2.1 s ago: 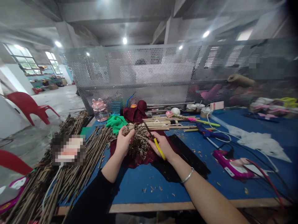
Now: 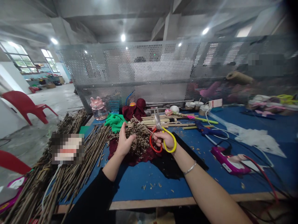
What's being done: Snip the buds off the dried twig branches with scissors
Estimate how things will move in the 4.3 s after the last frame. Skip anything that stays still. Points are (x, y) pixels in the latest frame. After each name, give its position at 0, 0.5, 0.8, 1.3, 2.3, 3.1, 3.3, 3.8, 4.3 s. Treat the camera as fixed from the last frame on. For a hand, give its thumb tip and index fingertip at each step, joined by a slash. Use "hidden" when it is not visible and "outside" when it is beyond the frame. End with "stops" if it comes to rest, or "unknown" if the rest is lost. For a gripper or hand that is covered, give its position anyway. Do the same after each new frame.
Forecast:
scissors with red and yellow handles: (161, 132) (154, 136) (155, 134) (172, 128) (155, 136) (161, 137) (162, 138) (165, 141) (165, 141)
thin dried twig: (143, 126) (139, 134) (139, 133) hidden hidden hidden hidden hidden hidden
left hand: (133, 134)/(126, 122) (135, 130)/(138, 132) (134, 132)/(136, 138) (131, 132)/(133, 131) (130, 137)/(133, 129) (132, 135)/(131, 132) (133, 137)/(130, 137) (134, 138)/(134, 137) (134, 137)/(134, 131)
right hand: (155, 134)/(153, 130) (148, 139)/(147, 135) (149, 137)/(148, 132) (165, 130)/(164, 125) (151, 135)/(153, 132) (152, 137)/(157, 138) (154, 137)/(160, 142) (154, 141)/(163, 146) (154, 140)/(163, 146)

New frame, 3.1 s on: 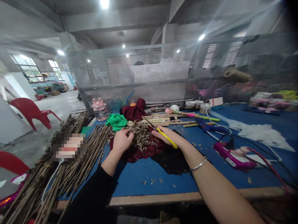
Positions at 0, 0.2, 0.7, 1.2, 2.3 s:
left hand: (132, 132)/(131, 130) (132, 134)/(130, 134) (133, 135)/(134, 135) (134, 134)/(133, 128) (138, 143)/(142, 139)
right hand: (151, 133)/(156, 135) (153, 132)/(160, 138) (153, 136)/(162, 142) (153, 135)/(163, 142) (163, 132)/(160, 126)

